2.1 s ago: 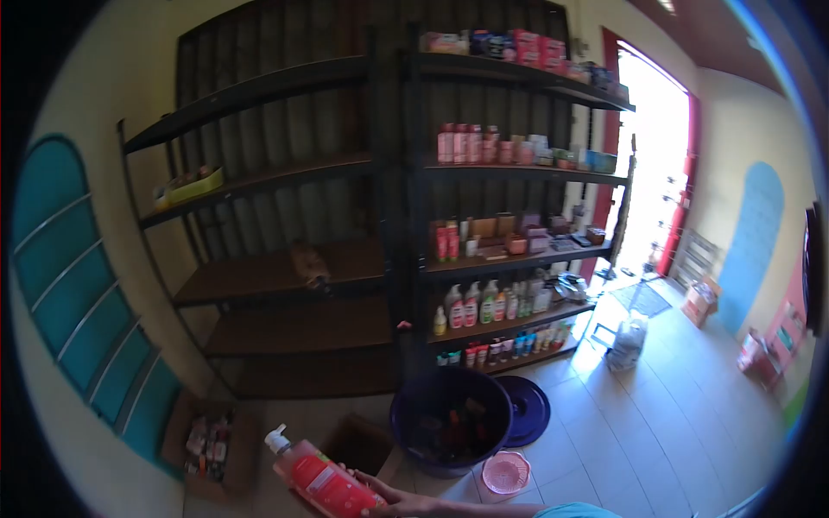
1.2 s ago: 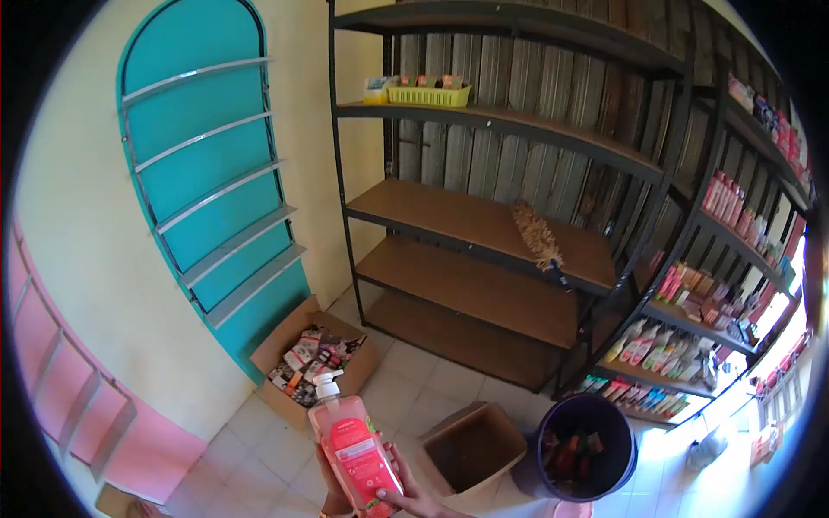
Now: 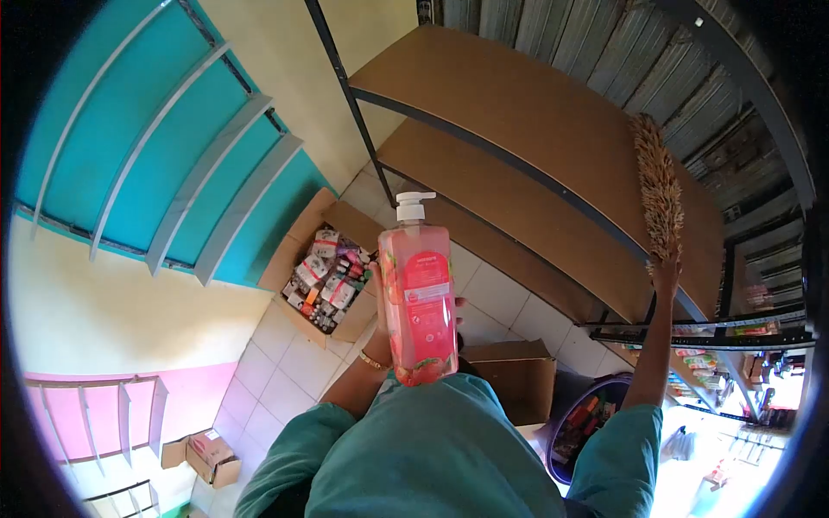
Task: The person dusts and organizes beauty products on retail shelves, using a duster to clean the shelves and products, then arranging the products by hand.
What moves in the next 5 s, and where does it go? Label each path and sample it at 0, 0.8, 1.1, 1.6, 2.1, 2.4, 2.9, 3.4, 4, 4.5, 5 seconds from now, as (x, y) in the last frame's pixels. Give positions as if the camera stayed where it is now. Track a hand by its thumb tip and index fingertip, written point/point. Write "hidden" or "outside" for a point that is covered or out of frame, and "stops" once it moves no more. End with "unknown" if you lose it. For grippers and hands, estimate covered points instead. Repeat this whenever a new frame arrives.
pink strawberry pump bottle: (418, 300) (414, 331) (389, 309) (322, 285) (343, 456) outside outside (207, 502) (218, 503) (272, 498) (301, 477)
brown feather duster: (658, 194) (485, 224) (468, 211) (327, 365) (439, 458) (391, 499) outside (267, 511) (231, 479) (283, 480) (396, 425)
left hand: (377, 268)/(442, 267) (399, 329)/(408, 294) (349, 294)/(398, 299) (280, 300)/(339, 295) (297, 450)/(361, 447) outside outside (190, 500)/(201, 487) (201, 505)/(215, 489) (214, 466)/(246, 456) (263, 475)/(335, 448)
right hand: (652, 253)/(669, 242) (439, 349)/(457, 318) (412, 332)/(422, 310) (423, 468)/(411, 446) outside outside outside outside outside outside (443, 515)/(460, 502)

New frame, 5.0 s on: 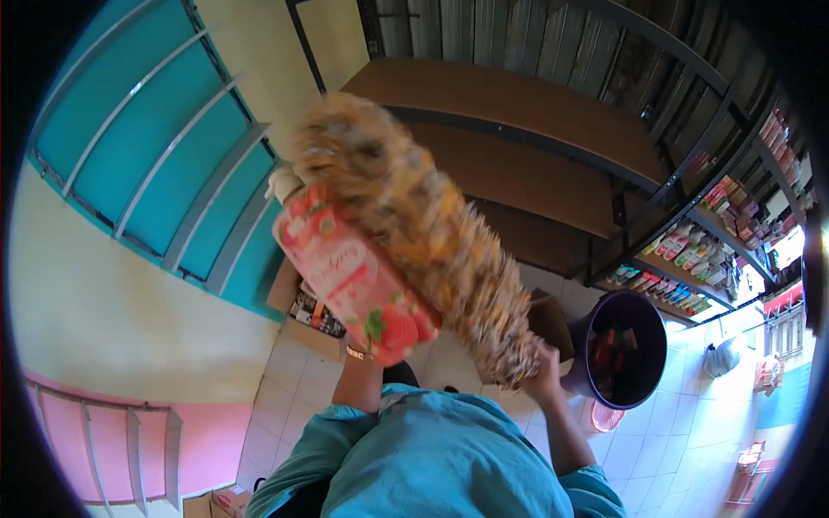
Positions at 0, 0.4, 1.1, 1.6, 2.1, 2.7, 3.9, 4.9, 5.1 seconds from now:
pink strawberry pump bottle: (350, 275) (342, 206) (349, 149) (373, 113) (398, 79) (400, 90) (376, 139) (410, 132) (413, 111)
brown feather duster: (425, 240) (422, 172) (371, 159) (447, 88) (453, 83) (438, 100) (383, 108) (376, 121) (404, 76)
left hand: (312, 271)/(381, 220) (326, 197)/(380, 174) (321, 122)/(363, 115) unknown
right hand: (506, 373)/(514, 338) (474, 282)/(481, 251) (445, 188)/(437, 150) (491, 142)/(502, 119) (509, 126)/(506, 115) (523, 132)/(512, 134) (443, 116)/(442, 112) (465, 142)/(464, 129) (440, 136)/(437, 127)

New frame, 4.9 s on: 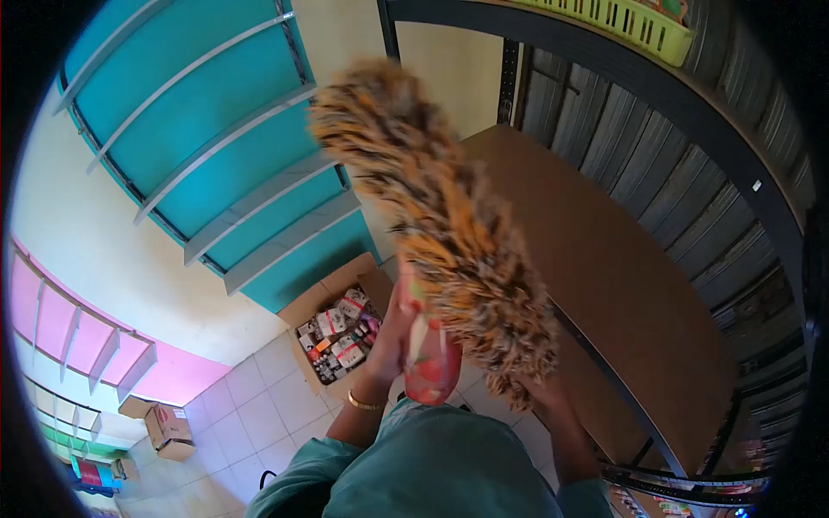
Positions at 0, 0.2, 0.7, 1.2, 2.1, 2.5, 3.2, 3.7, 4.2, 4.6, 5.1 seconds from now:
pink strawberry pump bottle: (429, 344) (456, 310) (404, 332) (413, 338) (533, 348) hidden hidden hidden hidden hidden hidden
brown feather duster: (447, 233) (513, 190) (460, 202) (540, 258) (601, 292) stops
left hand: (409, 312)/(414, 289) (462, 315)/(440, 269) (354, 324)/(401, 305) (380, 336)/(413, 303) (443, 346)/(533, 225) (316, 185)/(351, 133) (404, 40)/(375, 29) (396, 51)/(390, 39) stops
right hand: (505, 374)/(525, 342) (474, 357)/(489, 327) (476, 329)/(474, 318) (584, 337)/(592, 331) (478, 431)/(593, 372) unknown

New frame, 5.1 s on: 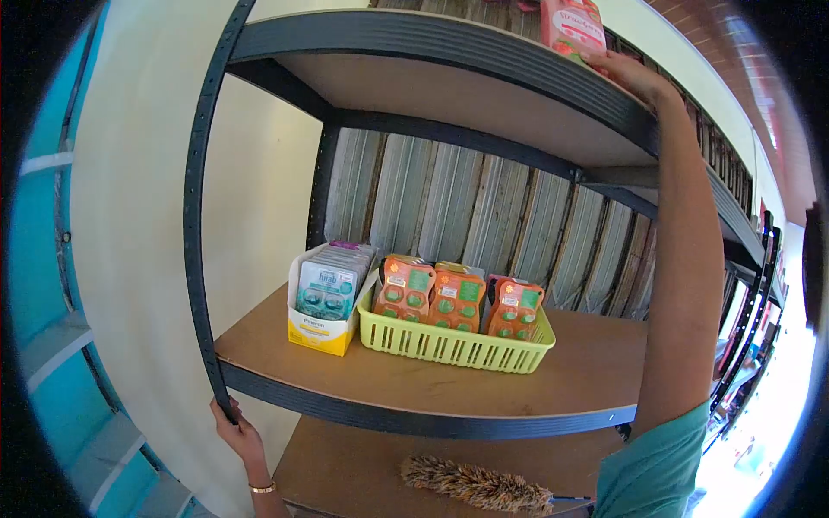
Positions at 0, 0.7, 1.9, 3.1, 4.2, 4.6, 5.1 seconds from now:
pink strawberry pump bottle: (573, 26) (591, 56) hidden hidden hidden hidden hidden
left hand: (233, 412)/(225, 395) (231, 412)/(223, 396) outside unknown
right hand: (582, 56)/(582, 58) (739, 121)/(766, 117) unknown

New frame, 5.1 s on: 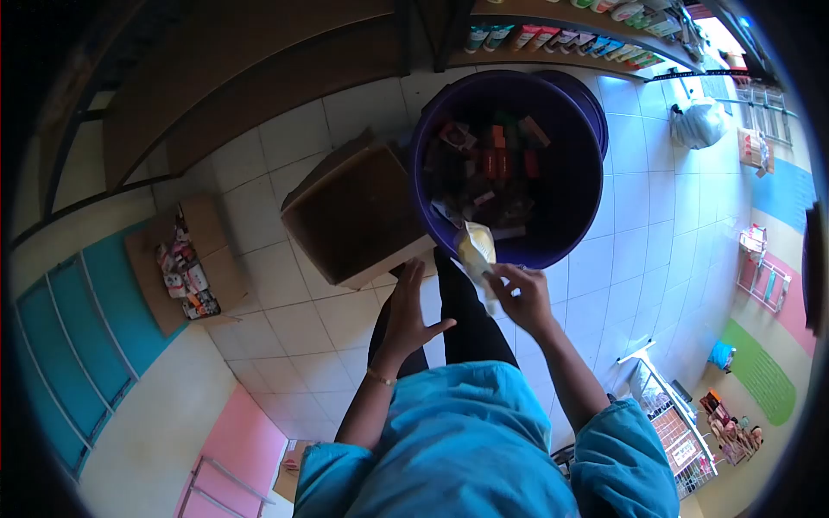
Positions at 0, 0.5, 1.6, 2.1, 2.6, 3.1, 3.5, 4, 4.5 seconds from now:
pale yellow spouted refill pouch: (477, 256) (381, 371) (482, 342) (566, 185) (532, 156) (523, 168) stops
small printed soap box: hidden hidden hidden hidden hidden hidden (472, 188) (476, 186) (450, 162)
left hand: (450, 318)/(424, 269) (404, 403)/(412, 333) (467, 377)/(465, 332) (460, 204)/(464, 199) (418, 165)/(399, 154) stops
right hand: (492, 282)/(488, 273) (408, 429)/(402, 399) (497, 347)/(496, 316) (577, 189)/(576, 188) (541, 165)/(539, 163) (477, 183)/(492, 175) (481, 172)/(489, 166) (476, 190)/(483, 184) (512, 212)/(520, 204)

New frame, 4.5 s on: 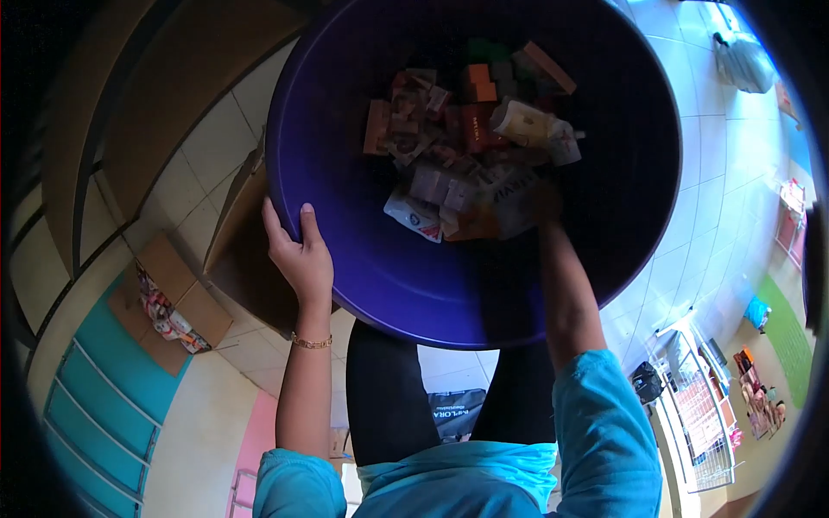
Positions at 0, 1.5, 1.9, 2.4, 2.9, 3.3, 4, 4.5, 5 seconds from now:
white and green Lervia pouch: (512, 197) (520, 265) (495, 298) (520, 202) stops
white and orange Lervia pouch: (417, 214) (417, 214) (417, 214) (417, 214) (405, 209) (406, 209) (431, 272) (442, 396) outside
left hand: (305, 206)/(271, 194) (311, 206)/(274, 189) (348, 287)/(334, 257) (360, 295)/(338, 246) (359, 292)/(345, 248) (360, 292)/(346, 248) (359, 291)/(346, 247) (454, 413)/(411, 358) outside/(430, 465)
right hand: (522, 198)/(534, 183) (554, 317)/(547, 304) (539, 335)/(544, 335) (540, 205)/(546, 184) (415, 231)/(420, 224) (421, 237)/(423, 228) (432, 312)/(436, 310) (428, 479)/(431, 465) outside

